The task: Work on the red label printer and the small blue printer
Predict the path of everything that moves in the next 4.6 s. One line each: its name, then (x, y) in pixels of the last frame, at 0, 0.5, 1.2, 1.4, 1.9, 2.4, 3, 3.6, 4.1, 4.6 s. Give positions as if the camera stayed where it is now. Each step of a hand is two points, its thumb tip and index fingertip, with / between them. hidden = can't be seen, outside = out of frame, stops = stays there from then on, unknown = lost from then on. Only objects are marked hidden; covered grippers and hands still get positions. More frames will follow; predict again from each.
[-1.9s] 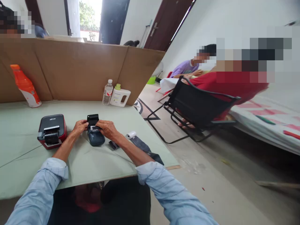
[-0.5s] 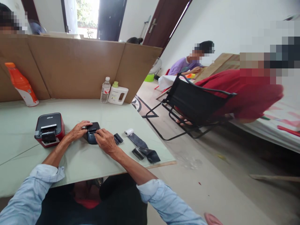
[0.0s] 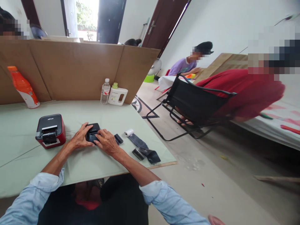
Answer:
red and black label printer: (51, 131) (51, 131) (51, 131) (51, 131) (51, 131) (63, 129) (80, 135) stops
small blue printer: (93, 133) (94, 133) (103, 124) (106, 123) stops
left hand: (93, 146)/(92, 126) (93, 145)/(92, 127) (101, 135)/(102, 117) (105, 133)/(106, 115) (54, 121)/(40, 111) (66, 142)/(60, 126) (72, 148)/(72, 133) (72, 146)/(71, 141) (71, 142)/(70, 141) (71, 137)/(75, 133)
right hand: (94, 141)/(95, 138) (93, 143)/(95, 127) (101, 131)/(104, 117) (104, 128)/(108, 117) (74, 139)/(77, 124) (72, 142)/(73, 126) (83, 147)/(89, 129) stops

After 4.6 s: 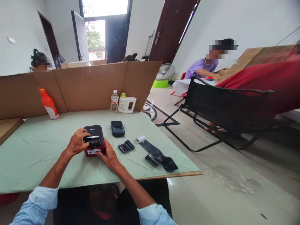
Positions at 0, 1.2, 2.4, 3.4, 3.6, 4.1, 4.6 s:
red and black label printer: (94, 140) (94, 139) (101, 127) stops
white roll with dark paper strip: (146, 144) (146, 144) (146, 144) (146, 144) (147, 142) (148, 137) (148, 135)
black paper roll with long wavy tail: hidden (93, 139) (93, 132) (104, 121) (128, 125) (156, 115) (158, 123)
left hand: (87, 141)/(90, 138) (89, 147)/(87, 143) (91, 133)/(88, 128) (101, 129)/(100, 126) (117, 128)/(119, 126) (139, 116)/(142, 117) (141, 125)/(144, 125)
right hand: (97, 151)/(101, 137) (97, 134)/(94, 127) (97, 138)/(96, 129) (105, 122)/(105, 124) (135, 128)/(131, 128) (151, 145)/(155, 143) (158, 138)/(154, 136)

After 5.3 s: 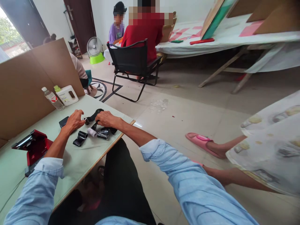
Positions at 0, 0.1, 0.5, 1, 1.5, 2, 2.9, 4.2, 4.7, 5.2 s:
white roll with dark paper strip: (92, 131) (92, 131) (87, 130) (81, 133) (59, 141) (35, 158) (34, 172) (35, 171) (43, 169) (36, 171)
left hand: (83, 121)/(85, 115) (85, 125)/(85, 122) (92, 133)/(88, 132) (87, 134)/(84, 134) (54, 152)/(58, 152) (34, 165)/(37, 159) (39, 167)/(43, 164) (39, 168)/(45, 164) (42, 164)/(47, 162) (30, 165)/(36, 161)
right hand: (99, 122)/(96, 123) (97, 121)/(95, 122) (83, 124)/(83, 124) (81, 125)/(78, 124) (69, 129)/(71, 130) (27, 152)/(29, 152) (26, 177)/(28, 178) (28, 179)/(32, 182) (33, 194)/(36, 197) (37, 178)/(37, 180)

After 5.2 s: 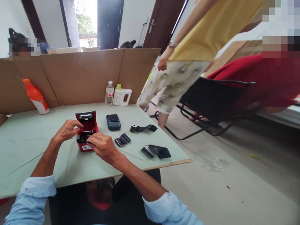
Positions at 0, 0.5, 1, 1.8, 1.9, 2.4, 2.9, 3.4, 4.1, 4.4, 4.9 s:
red and black label printer: (87, 132) (88, 136) (89, 135) (89, 134) (90, 135) (62, 131) (56, 132) stops
white roll with dark paper strip: (86, 136) (86, 142) (87, 147) hidden hidden hidden hidden hidden hidden hidden hidden
black paper roll with folded tail: (154, 152) (154, 152) (154, 152) (154, 152) (154, 152) (154, 152) (154, 152) (154, 152) (149, 143) (145, 142) (149, 145)
small curled black paper roll: (123, 140) (123, 140) (123, 140) (123, 140) (123, 140) (123, 140) (123, 140) (123, 137) (135, 138) (141, 137) (149, 139)
left hand: (79, 128)/(83, 128) (81, 132)/(80, 120) (81, 147)/(81, 130) (85, 148)/(81, 131) (85, 148)/(82, 131) (61, 143)/(55, 127) (52, 141)/(51, 125) (118, 146)/(117, 135) (126, 143)/(129, 133) (128, 139)/(131, 132) (145, 147)/(143, 139)
right hand: (88, 142)/(86, 143) (84, 157)/(83, 160) (92, 151)/(94, 127) (93, 149)/(97, 126) (93, 149)/(97, 127) (66, 144)/(69, 121) (79, 142)/(78, 132) (125, 136)/(126, 132) (147, 146)/(148, 143) (147, 138)/(146, 134) (151, 143)/(146, 142)

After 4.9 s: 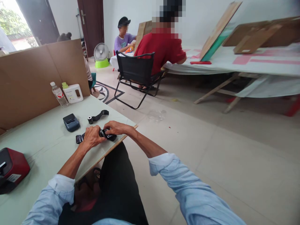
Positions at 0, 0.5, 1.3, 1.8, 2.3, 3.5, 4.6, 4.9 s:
red and black label printer: (13, 171) (13, 171) (13, 171) (13, 171) (13, 171) (13, 171) (12, 177) (10, 179)
black paper roll with long wavy tail: (97, 117) (97, 117) (96, 121) (99, 126) (101, 127) (106, 129) stops
black paper roll with folded tail: (107, 134) (97, 132) (98, 132) (96, 130) (101, 129) (103, 131) stops
small curled black paper roll: (80, 139) (80, 139) (80, 139) (80, 139) (80, 139) (79, 144) (86, 144) (86, 144)
left hand: (104, 138)/(101, 132) (94, 134)/(96, 129) (93, 122)/(96, 119) (94, 133)/(98, 121) (95, 130)/(102, 122) (79, 146)/(79, 137) outside (9, 196)/outside
right hand: (107, 133)/(104, 133) (102, 134)/(102, 134) (103, 122)/(103, 123) (103, 135)/(102, 130) (107, 130)/(105, 131) (87, 146)/(84, 142) (27, 185)/(23, 167) (19, 188)/(13, 174)

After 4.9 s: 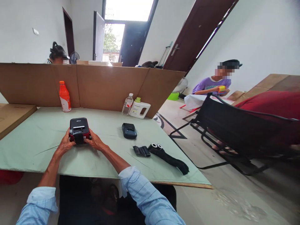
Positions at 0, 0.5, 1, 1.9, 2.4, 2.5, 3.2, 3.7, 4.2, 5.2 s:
small blue printer: (129, 131) (129, 131) (129, 131) (127, 126) (112, 136) stops
left hand: (81, 140)/(75, 126) (82, 142)/(75, 128) (73, 133)/(70, 122) (127, 133)/(125, 131) (109, 145)/(107, 140) (108, 145)/(106, 138) stops
right hand: (83, 140)/(83, 129) (85, 141)/(85, 130) (87, 138)/(87, 127) (131, 128)/(131, 129) (116, 141)/(116, 137) (115, 143)/(117, 136) (112, 147)/(117, 136) stops

